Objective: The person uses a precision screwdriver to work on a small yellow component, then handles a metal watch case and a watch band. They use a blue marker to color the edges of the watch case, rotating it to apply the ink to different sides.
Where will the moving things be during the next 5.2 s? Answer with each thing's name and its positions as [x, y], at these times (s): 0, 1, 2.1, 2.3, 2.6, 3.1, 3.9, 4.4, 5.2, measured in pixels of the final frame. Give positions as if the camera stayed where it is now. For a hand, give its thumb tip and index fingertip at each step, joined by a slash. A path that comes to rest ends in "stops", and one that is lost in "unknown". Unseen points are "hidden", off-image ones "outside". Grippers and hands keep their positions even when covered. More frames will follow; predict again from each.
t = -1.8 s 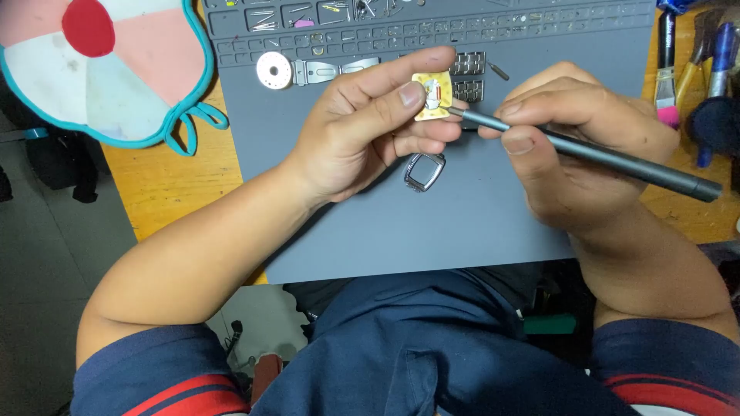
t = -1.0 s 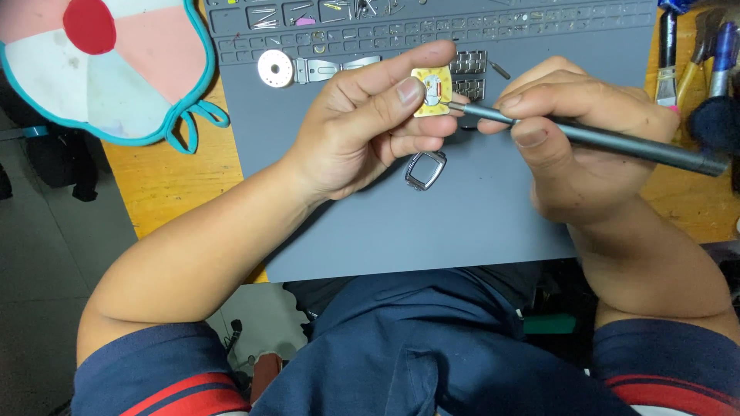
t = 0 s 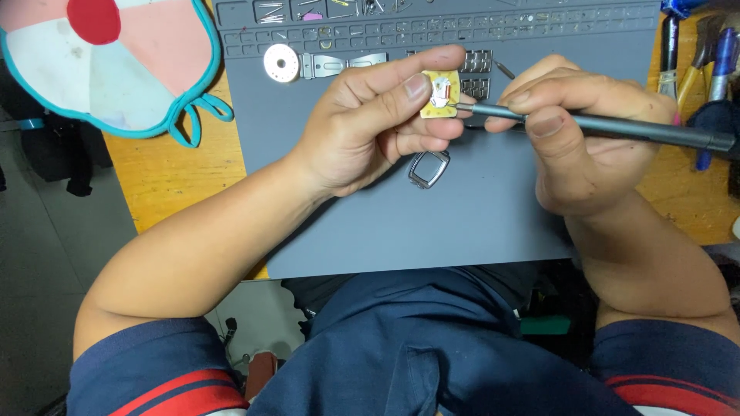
gray precision screwdriver: [593, 124] [594, 120] [587, 151] [586, 153] [578, 149] [580, 149] [626, 138] [573, 88] [524, 104]
watch dial with yellow back and black face: [439, 94] [443, 104] [444, 106] [443, 104] [439, 97] [441, 100] [452, 102] [405, 64] hidden
small quartz watch movement: [441, 91] [448, 103] [450, 106] [449, 102] [446, 94] [446, 97] [479, 111] hidden hidden
left hand: [419, 92]/[455, 58] [424, 95]/[463, 67] [429, 99]/[463, 69] [430, 95]/[463, 67] [421, 86]/[458, 62] [420, 87]/[461, 63] [432, 102]/[468, 64] [392, 60]/[408, 27] [390, 144]/[411, 118]
right hand: [533, 110]/[516, 102] [545, 108]/[515, 104] [529, 134]/[511, 127] [525, 137]/[508, 125] [517, 144]/[503, 119] [527, 130]/[502, 119] [617, 135]/[571, 109] [502, 68]/[515, 59] [472, 84]/[484, 75]

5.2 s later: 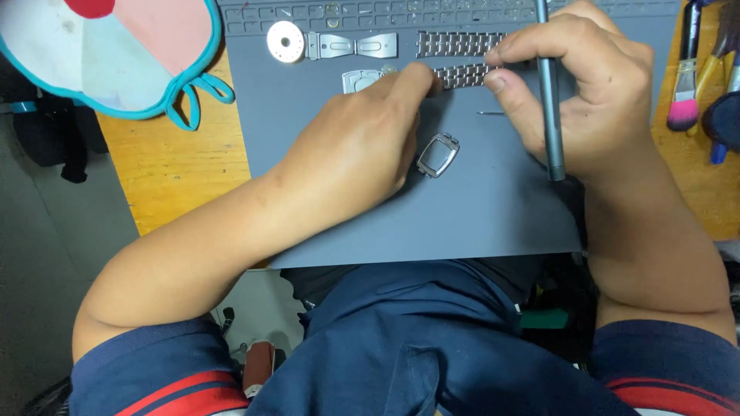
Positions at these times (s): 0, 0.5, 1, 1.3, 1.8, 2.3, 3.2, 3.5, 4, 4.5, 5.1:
gray precision screwdriver: [548, 83] [550, 91] [536, 101] [552, 80] [542, 24] [559, 43] stops
silver metal watch case: [438, 155] [438, 155] [438, 155] [443, 150] [453, 138] [449, 125] [440, 138] [444, 122] [465, 113] [447, 92] [415, 72]
clear watch glass: [438, 155] [438, 155] [438, 155] [444, 148] [458, 133] [451, 123] [441, 136] [444, 118] [466, 107] [446, 71] [465, 78]
left hand: [401, 126]/[423, 99] [299, 103]/[318, 86] [367, 129]/[370, 132] [417, 154]/[437, 127] [459, 129]/[479, 118] [446, 130]/[423, 127] [434, 142]/[405, 154] [441, 131]/[431, 104] [444, 105]/[475, 92] [436, 85]/[444, 67] [411, 90]/[411, 64]
right hand: [490, 63]/[504, 53] [492, 66]/[510, 57] [505, 81]/[512, 77] [569, 66]/[534, 62] [560, 50]/[531, 43] [467, 122]/[462, 119] [460, 132]/[461, 141] [469, 108]/[465, 115] [473, 115]/[458, 71] [479, 96]/[472, 93] [457, 100]/[449, 91]

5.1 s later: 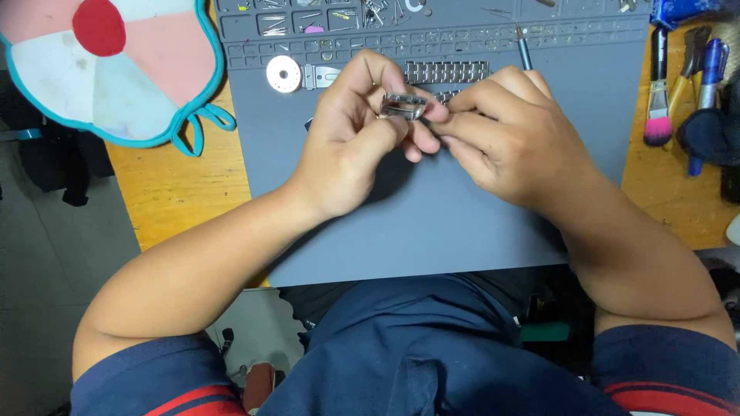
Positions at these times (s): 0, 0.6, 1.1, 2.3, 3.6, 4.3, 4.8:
silver metal watch case: [404, 106] [407, 126] [442, 157] [411, 160] hidden [411, 162] [411, 162]
clear watch glass: [450, 110] [468, 116] [506, 98] [449, 162] [443, 186] [437, 146] [437, 129]
blue and silver marker: [705, 104] [705, 104] [705, 104] [705, 104] outside [595, 94] [656, 122]
blue marker cap: [713, 60] [713, 60] [713, 60] [713, 60] outside [578, 72] [593, 76]
left hand: [400, 123]/[399, 101] [412, 130]/[429, 112] [459, 186]/[437, 137] [472, 200]/[480, 134] [467, 207]/[464, 165] [454, 168]/[466, 120] [456, 157]/[452, 108]
right hand: [444, 129]/[436, 121] [474, 106]/[485, 105] [509, 86]/[524, 88] [460, 147]/[456, 149] outside [576, 81]/[586, 68] [650, 117]/[619, 108]

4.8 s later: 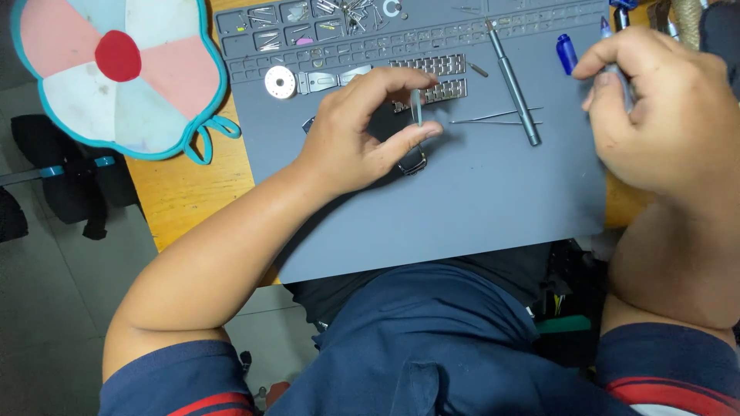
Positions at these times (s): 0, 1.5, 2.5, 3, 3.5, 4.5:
clear watch glass: [416, 106] [429, 103] [440, 121] [432, 103] [435, 106] [435, 108]
blue and silver marker: [619, 81] [551, 120] [530, 135] [561, 147] [556, 144] [553, 152]
left hand: [436, 130]/[427, 85] [443, 123]/[433, 74] [443, 134]/[446, 99] [441, 124]/[435, 78] [439, 123]/[440, 79] [440, 126]/[442, 78]
right hand: [613, 77]/[584, 73] [507, 115]/[485, 92] [444, 146]/[485, 95] [490, 138]/[483, 111] [482, 136]/[481, 108] [479, 144]/[480, 117]

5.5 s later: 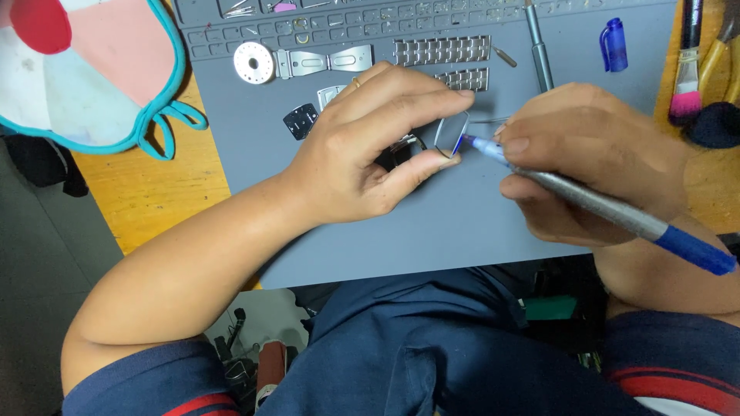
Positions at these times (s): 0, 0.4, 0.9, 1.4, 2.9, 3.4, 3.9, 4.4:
blue and silver marker: [598, 202] [598, 207] [596, 208] [590, 216] [591, 219] [586, 223] [592, 216] [592, 220]
right hand: [508, 179]/[511, 147] [506, 185]/[509, 153] [504, 187]/[507, 155] [493, 201]/[494, 168] stops

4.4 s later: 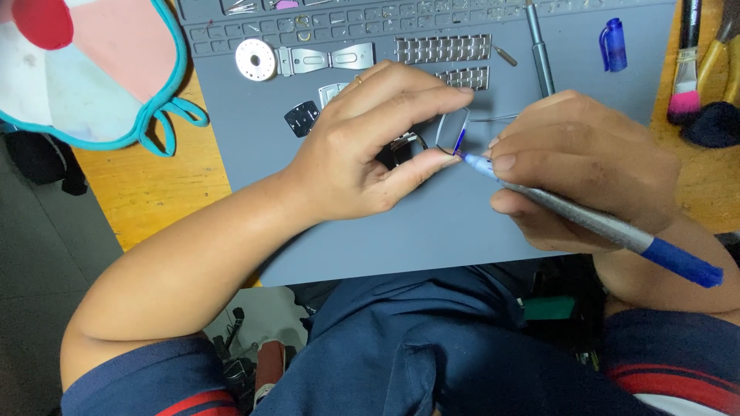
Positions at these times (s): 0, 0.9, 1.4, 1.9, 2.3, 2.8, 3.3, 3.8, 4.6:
clear watch glass: [452, 131] [454, 133] [454, 134] [454, 136] [454, 137] [455, 139] [457, 142] stops
blue and silver marker: [591, 216] [596, 210] [589, 219] [594, 212] [597, 213] [602, 209] [605, 215] [609, 215] [614, 211]
left hand: [455, 157]/[464, 98] [458, 158]/[469, 100] [454, 160]/[467, 101] [458, 156]/[470, 103] [454, 156]/[470, 103] [454, 156]/[468, 107] [456, 159]/[472, 107] [455, 162]/[474, 114] [456, 164]/[476, 116]
right hand: [495, 200]/[496, 168] [504, 188]/[508, 157] [493, 201]/[495, 169] [503, 196]/[503, 160] [502, 194]/[505, 159] [510, 186]/[511, 154] [505, 197]/[507, 161] [512, 195]/[514, 158] [518, 187]/[522, 153]

